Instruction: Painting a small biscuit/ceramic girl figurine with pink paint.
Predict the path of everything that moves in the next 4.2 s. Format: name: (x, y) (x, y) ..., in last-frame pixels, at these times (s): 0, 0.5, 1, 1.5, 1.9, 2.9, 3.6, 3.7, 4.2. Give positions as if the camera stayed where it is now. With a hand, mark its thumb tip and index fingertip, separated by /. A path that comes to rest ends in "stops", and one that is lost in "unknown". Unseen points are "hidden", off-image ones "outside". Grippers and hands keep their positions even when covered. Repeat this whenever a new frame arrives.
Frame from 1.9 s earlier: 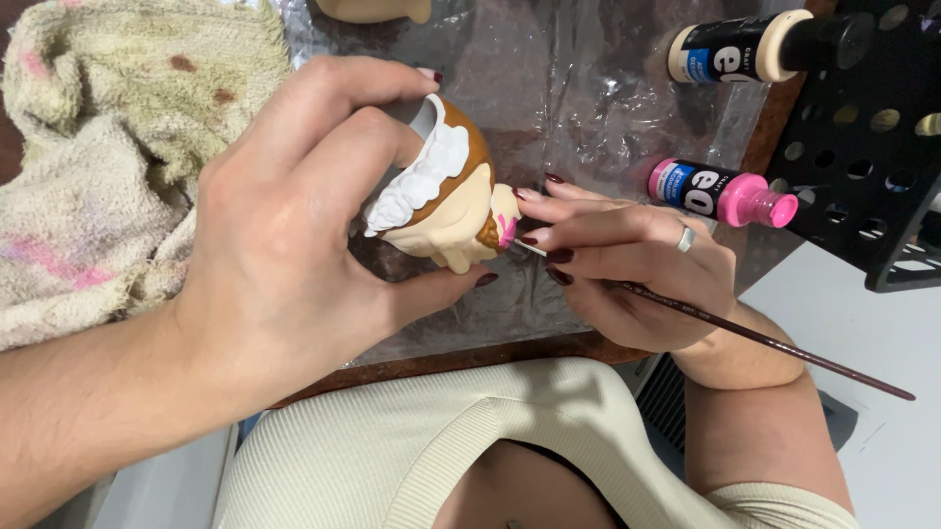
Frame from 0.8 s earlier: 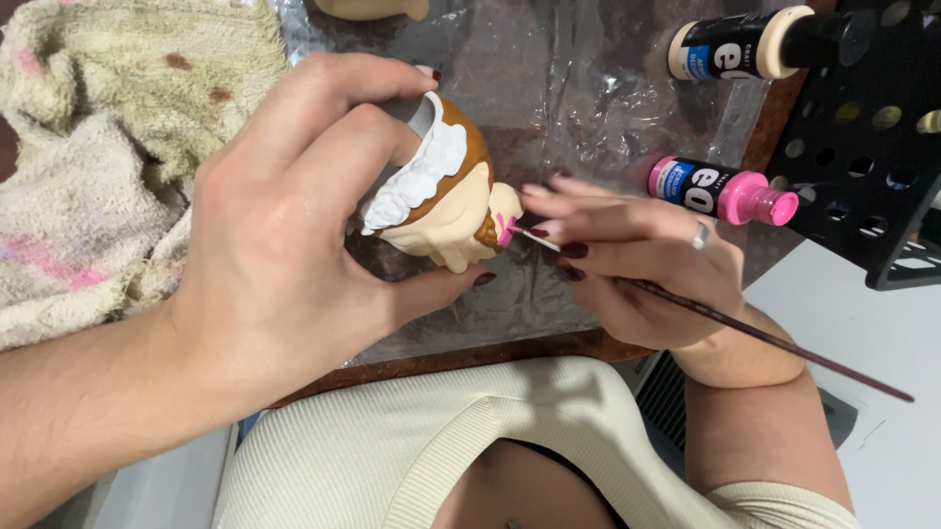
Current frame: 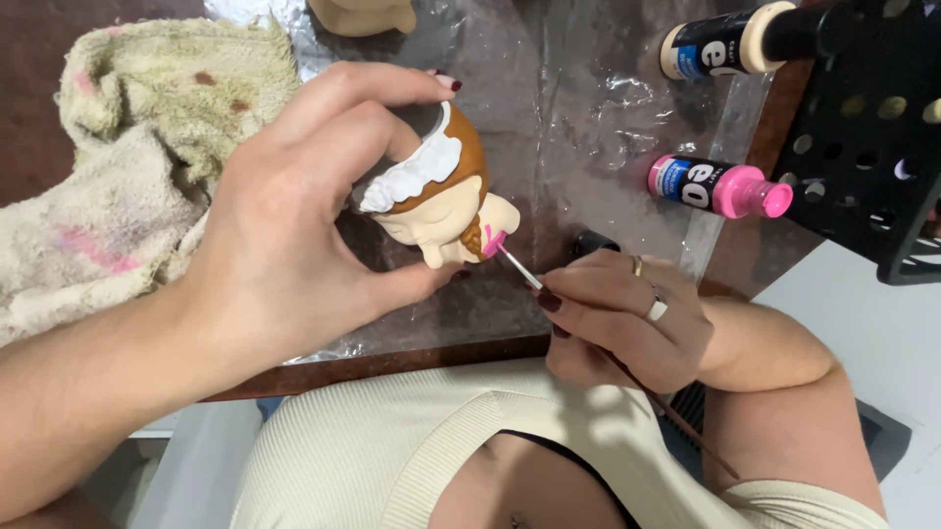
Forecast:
right hand: (568, 309)/(566, 295) (547, 303)/(549, 285) (547, 303)/(551, 284) (554, 300)/(552, 285) (553, 301)/(554, 285) (550, 306)/(557, 286) (551, 309)/(560, 286) (547, 313)/(558, 287) (544, 314)/(557, 288)

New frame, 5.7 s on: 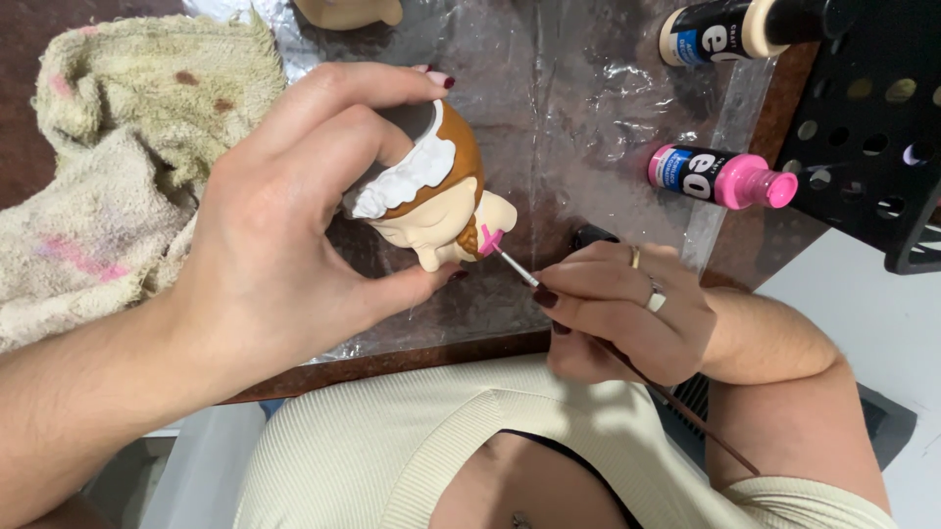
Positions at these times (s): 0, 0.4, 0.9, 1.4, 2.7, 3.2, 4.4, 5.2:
ceramic girl figurine with white flower crown: (432, 191) (433, 191) (432, 191) (433, 191) (434, 204) (464, 212) (446, 215) (476, 434)
thin dark red paintbrush: (626, 360) (629, 361) (627, 361) (624, 359) (654, 300) (897, 313) (836, 316) (795, 455)
left hand: (444, 253)/(397, 173) (440, 248)/(394, 177) (439, 249)/(395, 177) (441, 252)/(398, 177) (438, 264)/(398, 177) (435, 269)/(453, 189) (431, 283)/(425, 213) (465, 508)/(466, 379)
right hand: (555, 308)/(559, 290) (557, 304)/(563, 288) (558, 305)/(560, 291) (562, 301)/(558, 287) (614, 268)/(629, 264) (734, 264)/(727, 252) (753, 268)/(779, 260) outside/(679, 438)

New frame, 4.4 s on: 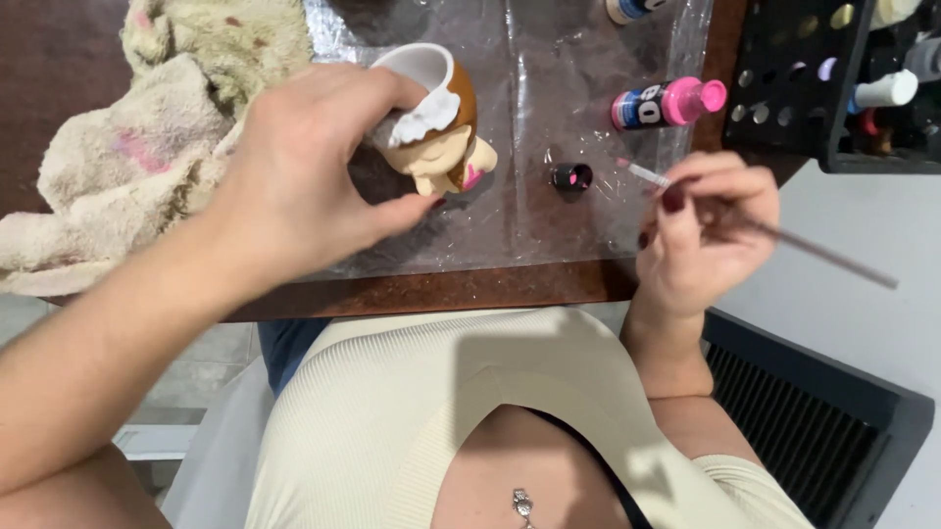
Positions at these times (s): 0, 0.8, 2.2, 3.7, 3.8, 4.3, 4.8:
ceramic girl figurine with white flower crown: (434, 123) (458, 301) (454, 285) stops
thin dark red paintbrush: (753, 222) (672, 222) (591, 219) stops
left hand: (424, 193)/(417, 111) (449, 367)/(449, 256) (445, 348)/(447, 236) stops
right hand: (683, 191)/(705, 187) (626, 280)/(610, 267) (552, 273)/(552, 269) (553, 279)/(554, 274) stops

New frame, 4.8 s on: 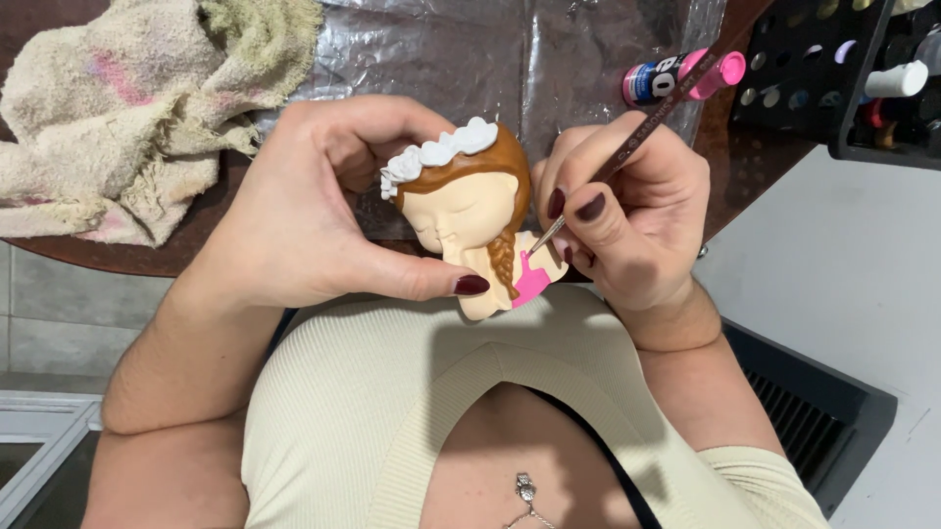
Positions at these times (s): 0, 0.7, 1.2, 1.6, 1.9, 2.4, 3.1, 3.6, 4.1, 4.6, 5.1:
ceramic girl figurine with white flower crown: (472, 217) (473, 218) (473, 217) (472, 217) (472, 217) (473, 218) (473, 220) (428, 131) (420, 117) (417, 117) (426, 124)
thin dark red paintbrush: (632, 141) (633, 144) (634, 145) (649, 134) (636, 144) (647, 137) (671, 136) (798, 196) (726, 185) (786, 170) (764, 118)
left hand: (456, 281)/(466, 165) (455, 278)/(462, 163) (455, 279)/(463, 165) (457, 281)/(464, 166) (459, 281)/(463, 168) (460, 281)/(464, 169) (458, 285)/(464, 165) (450, 194)/(404, 123) (449, 171)/(408, 127) (450, 172)/(404, 123) (458, 180)/(417, 129)
right hand: (588, 197)/(576, 211) (591, 198)/(577, 209) (587, 200)/(576, 211) (594, 194)/(579, 204) (588, 204)/(574, 211) (598, 198)/(583, 205) (609, 194)/(591, 189) (727, 177)/(736, 162) (613, 148)/(620, 150) (657, 155)/(661, 158) (670, 150)/(656, 164)

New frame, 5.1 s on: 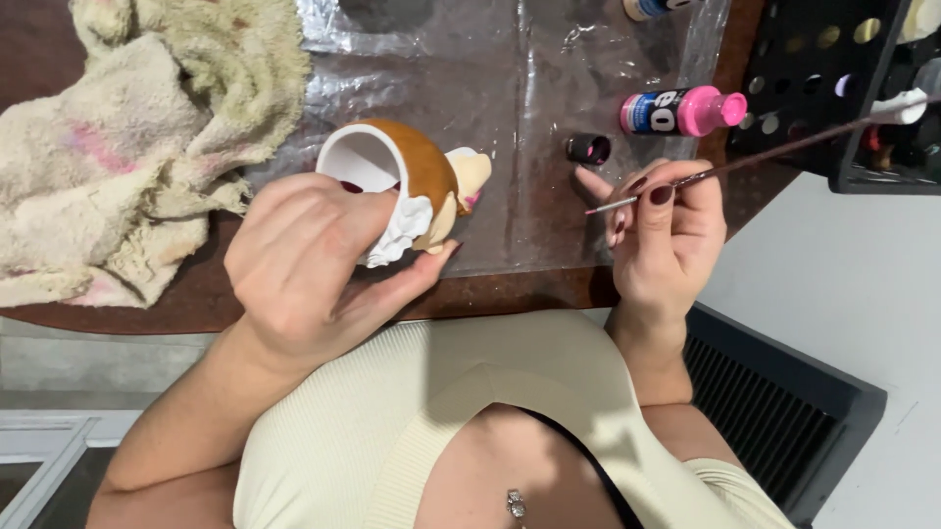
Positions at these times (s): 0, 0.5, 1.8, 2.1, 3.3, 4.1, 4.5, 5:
thin dark red paintbrush: (753, 159) (606, 292) (575, 321) stops
right hand: (658, 187)/(644, 197) (564, 254)/(584, 250) (502, 255)/(515, 249) stops

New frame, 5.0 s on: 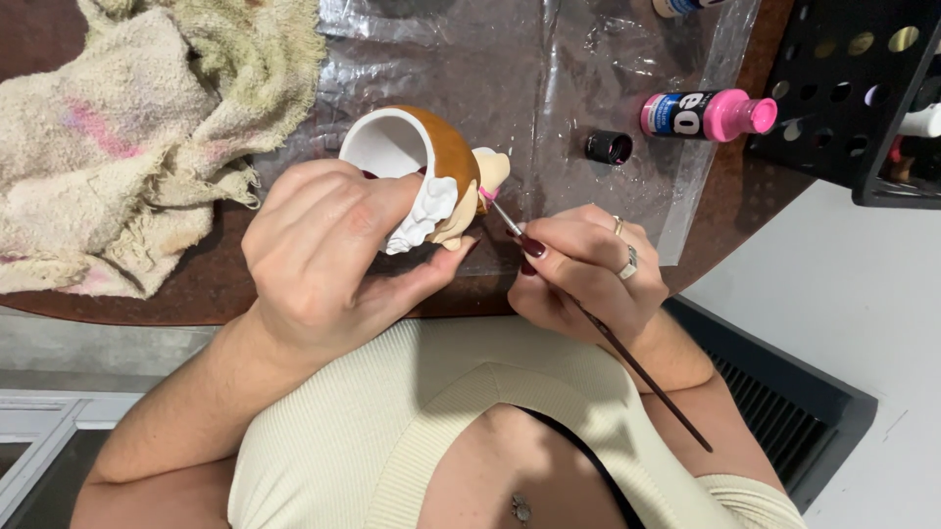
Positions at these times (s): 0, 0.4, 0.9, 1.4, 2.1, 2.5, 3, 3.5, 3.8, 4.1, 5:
ceramic girl figurine with white flower crown: (426, 175) (426, 174) (426, 175) (427, 175) (426, 176) (426, 177) (426, 177) (426, 178) (426, 179) (423, 174) (524, 347)
thin dark red paintbrush: (597, 322) (597, 322) (595, 321) (594, 321) (601, 325) (593, 320) (597, 322) (600, 323) (600, 321) (661, 325) (674, 293)
left hand: (460, 230)/(422, 181) (462, 230)/(421, 181) (459, 230)/(419, 182) (461, 232)/(420, 183) (462, 234)/(419, 184) (465, 235)/(420, 186) (462, 235)/(418, 184) (463, 235)/(420, 185) (462, 235)/(419, 184) (454, 234)/(410, 183) (454, 407)/(513, 311)
right hand: (523, 252)/(538, 246) (525, 255)/(539, 247) (526, 251)/(537, 245) (524, 252)/(537, 245) (529, 255)/(542, 251) (524, 253)/(539, 247) (527, 253)/(540, 248) (528, 254)/(542, 249) (528, 253)/(540, 247) (582, 261)/(601, 269) (551, 401)/(653, 285)

